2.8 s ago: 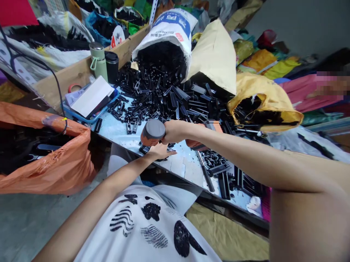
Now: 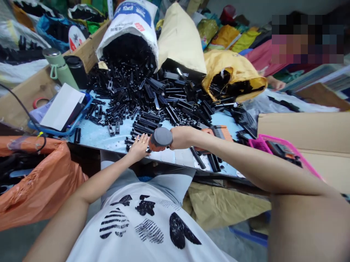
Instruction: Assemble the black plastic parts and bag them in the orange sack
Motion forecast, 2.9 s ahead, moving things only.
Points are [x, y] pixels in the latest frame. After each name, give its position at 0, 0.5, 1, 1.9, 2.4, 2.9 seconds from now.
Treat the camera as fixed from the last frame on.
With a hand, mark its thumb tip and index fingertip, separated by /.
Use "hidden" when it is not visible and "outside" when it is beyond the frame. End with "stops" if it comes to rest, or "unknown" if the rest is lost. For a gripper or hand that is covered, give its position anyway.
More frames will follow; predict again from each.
orange and grey cordless drill: hidden [263, 130] [257, 137] [255, 136] [255, 136] hidden
bunch of assembled black plastic parts: [143, 131] [143, 131] [143, 131] [143, 131] [145, 138] [151, 141]
left hand: [149, 154]/[150, 139] [154, 150]/[152, 149] [143, 146]/[143, 142] [141, 158]/[140, 158] [142, 142]/[144, 145] [149, 141]/[148, 142]

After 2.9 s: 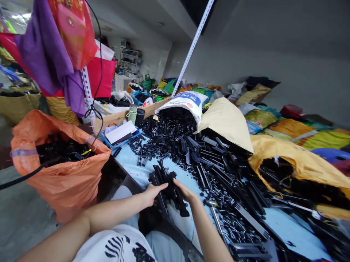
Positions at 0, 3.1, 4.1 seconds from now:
left hand: [167, 185]/[165, 187] [67, 118]/[59, 125] [167, 167]/[164, 161]
right hand: [171, 179]/[165, 184] [124, 187]/[122, 180] [189, 147]/[189, 150]

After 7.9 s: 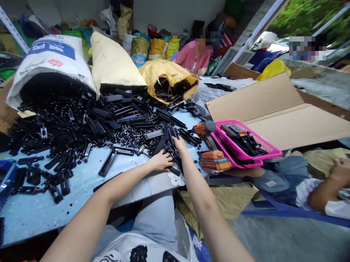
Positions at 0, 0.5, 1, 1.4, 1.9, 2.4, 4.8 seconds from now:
yellow woven sack: [168, 80] [168, 80] [168, 80] [168, 80] [168, 80] [168, 80] [180, 57]
long black plastic housing: [107, 183] [107, 183] [107, 183] [118, 178] [112, 177] stops
left hand: [171, 171]/[171, 164] [145, 143]/[148, 138] [133, 159]/[137, 148] [121, 190]/[123, 175] [116, 195]/[106, 180] [119, 195]/[107, 180] [161, 69]/[160, 70]
right hand: [175, 138]/[177, 137] [139, 111]/[147, 108] unknown

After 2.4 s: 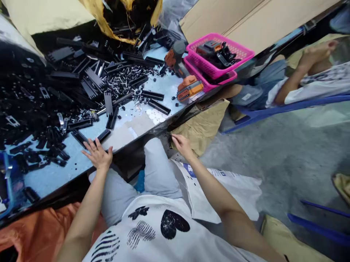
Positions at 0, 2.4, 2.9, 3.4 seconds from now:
yellow woven sack: [126, 18] outside outside outside
left hand: [112, 145]/[96, 138] outside outside outside
right hand: [173, 138]/[170, 135] [156, 12]/[157, 17] outside outside

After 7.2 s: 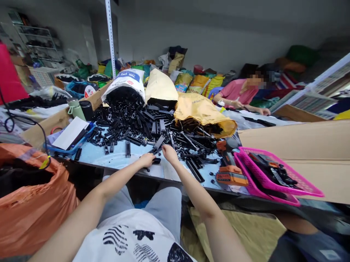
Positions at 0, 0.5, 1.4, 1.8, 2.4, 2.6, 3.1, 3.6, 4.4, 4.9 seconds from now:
hammer with black grip: hidden hidden [212, 159] [205, 165] stops
black plastic link piece: [148, 168] hidden hidden hidden hidden hidden hidden hidden [140, 165] [140, 165]
long black plastic housing: [155, 161] [155, 161] [155, 160] [153, 160] [149, 160] stops
left hand: [153, 162]/[155, 161] [152, 161]/[155, 160] [153, 161]/[156, 158] [154, 151]/[154, 149] [151, 162]/[153, 160] [155, 167]/[154, 160] [154, 169]/[152, 163] [155, 168]/[154, 160] [145, 147]/[147, 148] [135, 153]/[137, 156]
right hand: [163, 148]/[162, 148] [165, 138]/[163, 135] [213, 174]/[215, 171] [189, 148]/[195, 148] [162, 172]/[162, 170] [160, 170]/[162, 169] [161, 166]/[163, 166] [166, 147]/[166, 143] [168, 155]/[167, 154] [157, 156]/[158, 158]

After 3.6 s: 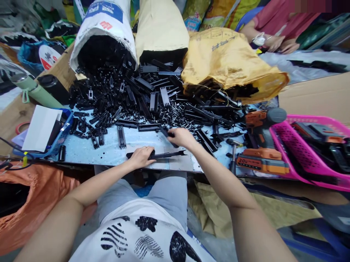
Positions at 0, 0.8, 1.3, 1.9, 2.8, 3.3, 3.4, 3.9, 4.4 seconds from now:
black plastic link piece: hidden [136, 160] [136, 160] [136, 160] [135, 153] [145, 155] [145, 155] [149, 214] [141, 151]
long black plastic housing: [143, 154] [146, 151] [144, 151] [145, 151] [152, 153] [151, 154] [152, 155] [161, 224] [157, 156]
flat black forked plastic strip: [168, 154] [168, 154] [168, 154] [168, 154] [161, 155] [161, 157] [161, 159] [172, 219] [161, 154]
left hand: [155, 160]/[154, 150] [140, 137]/[143, 136] [126, 147]/[130, 150] [131, 152]/[134, 148] [154, 157]/[152, 149] [149, 155]/[144, 152] [149, 150]/[142, 151] [136, 212]/[148, 202] [159, 165]/[159, 150]
right hand: [168, 132]/[168, 125] [172, 141]/[171, 139] [156, 146]/[159, 147] [157, 155]/[155, 149] [160, 157]/[155, 149] [161, 161]/[169, 155] [160, 161]/[170, 157] [182, 230]/[170, 208] [144, 134]/[145, 132]

